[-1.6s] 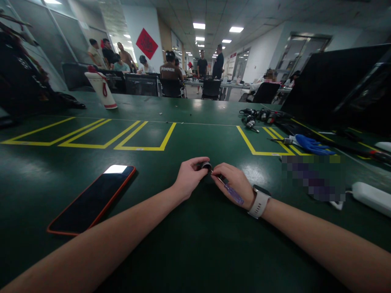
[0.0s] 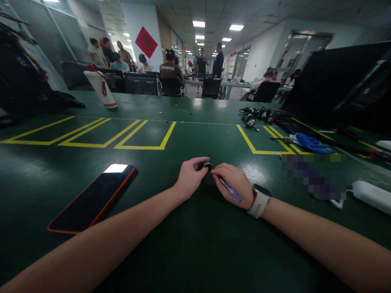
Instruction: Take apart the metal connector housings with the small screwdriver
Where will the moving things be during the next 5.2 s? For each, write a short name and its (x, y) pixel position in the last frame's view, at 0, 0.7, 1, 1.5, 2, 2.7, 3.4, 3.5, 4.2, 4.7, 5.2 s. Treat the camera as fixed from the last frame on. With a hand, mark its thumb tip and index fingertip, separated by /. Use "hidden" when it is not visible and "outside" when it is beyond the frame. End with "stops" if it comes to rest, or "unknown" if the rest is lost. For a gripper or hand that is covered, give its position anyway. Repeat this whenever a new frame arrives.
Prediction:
small purple-handled screwdriver: (229, 187) (227, 188) (227, 189) (227, 190) (226, 189) (229, 160) (227, 153) (234, 149) (218, 171) (220, 172) (222, 170)
round metal connector housing: (207, 166) (207, 166) (206, 166) (206, 166) (206, 167) (200, 163) (199, 161) (196, 159) (198, 159) (200, 160) (203, 161)
left hand: (210, 168)/(211, 158) (210, 168)/(211, 158) (209, 167)/(211, 158) (209, 167)/(210, 158) (210, 168)/(211, 160) (202, 165)/(200, 154) (199, 162)/(198, 152) (197, 160)/(196, 151) (201, 162)/(199, 152) (201, 162)/(203, 153) (203, 162)/(206, 153)
right hand: (216, 177)/(210, 177) (216, 177)/(209, 177) (215, 177)/(209, 177) (215, 179)/(207, 178) (215, 178)/(208, 179) (214, 158)/(213, 160) (213, 154)/(212, 156) (218, 151)/(216, 153) (203, 166)/(204, 164) (205, 165)/(206, 166) (208, 164)/(207, 166)

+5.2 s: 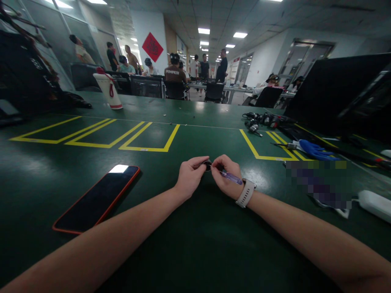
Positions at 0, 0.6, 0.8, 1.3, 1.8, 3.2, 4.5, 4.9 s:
small purple-handled screwdriver: (228, 175) (226, 176) (225, 177) (226, 175) (224, 178) (224, 178) (247, 145) (262, 148)
round metal connector housing: (208, 165) (206, 164) (206, 165) (206, 164) (204, 163) (204, 164) (245, 143) (264, 147)
left hand: (208, 166)/(211, 157) (205, 166)/(209, 156) (206, 166)/(209, 156) (206, 167)/(210, 157) (205, 164)/(206, 156) (204, 165)/(207, 158) (226, 157)/(229, 143) (227, 157)/(230, 145)
right hand: (213, 168)/(213, 170) (213, 169)/(213, 169) (213, 170)/(213, 170) (212, 167)/(212, 171) (212, 168)/(211, 171) (210, 169)/(209, 171) (243, 146)/(241, 141) (264, 149)/(263, 142)

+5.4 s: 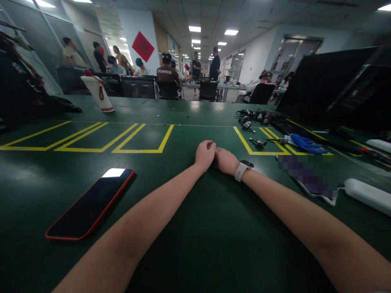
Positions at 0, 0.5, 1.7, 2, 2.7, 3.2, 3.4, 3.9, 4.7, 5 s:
small purple-handled screwdriver: (255, 144) (255, 144) (232, 149) (212, 163) (223, 160) (228, 160) (227, 162) (223, 164) (221, 163) (226, 158)
round metal connector housing: (260, 144) (260, 144) (233, 146) (208, 158) (198, 168) (190, 163) stops
left hand: (214, 145)/(215, 143) (215, 147)/(216, 146) (214, 147)/(218, 149) (207, 159)/(207, 156) (200, 170)/(208, 163) (197, 163)/(198, 155) (189, 160)/(189, 152) (188, 163)/(191, 159) (190, 169)/(190, 158) (192, 168)/(195, 159)
right hand: (215, 158)/(208, 155) (213, 159)/(208, 156) (230, 140)/(230, 138) (204, 161)/(211, 158) (211, 154)/(216, 159) (219, 149)/(216, 160) (217, 151)/(211, 162) (209, 165)/(210, 166) (211, 166)/(210, 169) (214, 161)/(214, 162)

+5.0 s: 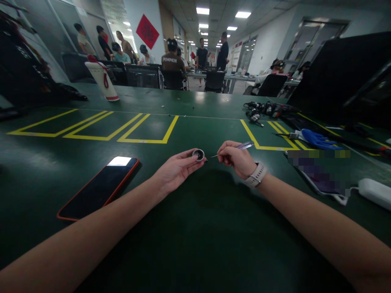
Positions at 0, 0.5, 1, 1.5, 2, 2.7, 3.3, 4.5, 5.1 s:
small purple-handled screwdriver: (235, 150) (226, 153) (225, 153) (232, 151) (222, 151) (235, 163) (235, 185) (239, 147) (222, 146)
round metal connector housing: (199, 155) (197, 153) (196, 155) (199, 155) (196, 152) (197, 155) (203, 165) (215, 183) (219, 191)
left hand: (197, 158)/(201, 150) (194, 155)/(196, 148) (194, 157)/(197, 149) (196, 157)/(200, 151) (193, 153)/(196, 147) (196, 158)/(198, 148) (208, 165)/(205, 156) (219, 185)/(219, 174) (219, 193)/(223, 179)
right hand: (221, 152)/(221, 154) (214, 156)/(212, 156) (214, 158)/(212, 160) (218, 156)/(217, 158) (209, 156)/(207, 157) (218, 166)/(216, 167) (216, 173)/(211, 174) (223, 149)/(221, 150) (212, 151)/(210, 151)

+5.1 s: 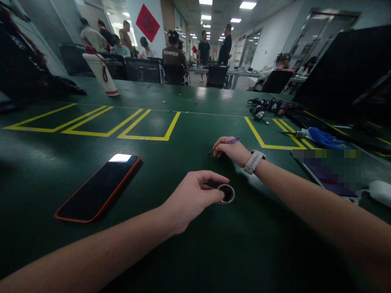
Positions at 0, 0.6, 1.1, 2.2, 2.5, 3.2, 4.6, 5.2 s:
small purple-handled screwdriver: (227, 144) (253, 151) (270, 198) (255, 232) (261, 222) (256, 189) (263, 182) (260, 187)
round metal connector housing: (225, 194) (217, 176) (221, 177) (219, 180) (219, 179) (213, 171) (218, 171) (218, 172)
left hand: (227, 196)/(230, 181) (219, 176)/(219, 170) (225, 178)/(222, 169) (220, 179)/(223, 168) (219, 178)/(223, 167) (217, 172)/(215, 159) (219, 172)/(219, 159) (218, 175)/(218, 163)
right hand: (216, 150)/(214, 150) (238, 150)/(236, 151) (239, 183)/(233, 190) (231, 198)/(223, 204) (232, 193)/(224, 197) (227, 177)/(223, 178) stops

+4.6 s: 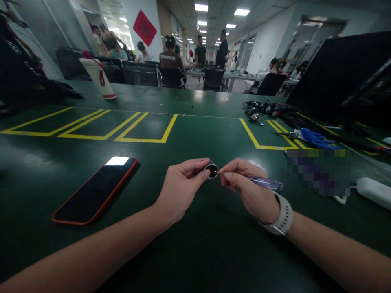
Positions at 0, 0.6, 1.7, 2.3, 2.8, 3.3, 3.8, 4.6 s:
small purple-handled screwdriver: (253, 180) (250, 185) (242, 188) (243, 175) (245, 181) (245, 185) (244, 175) (245, 192)
right hand: (224, 175)/(221, 178) (223, 176)/(219, 178) (217, 177)/(214, 176) (220, 169)/(219, 169) (220, 173)/(218, 173) (219, 175)/(216, 175) (220, 169)/(220, 170) (218, 178)/(214, 178)

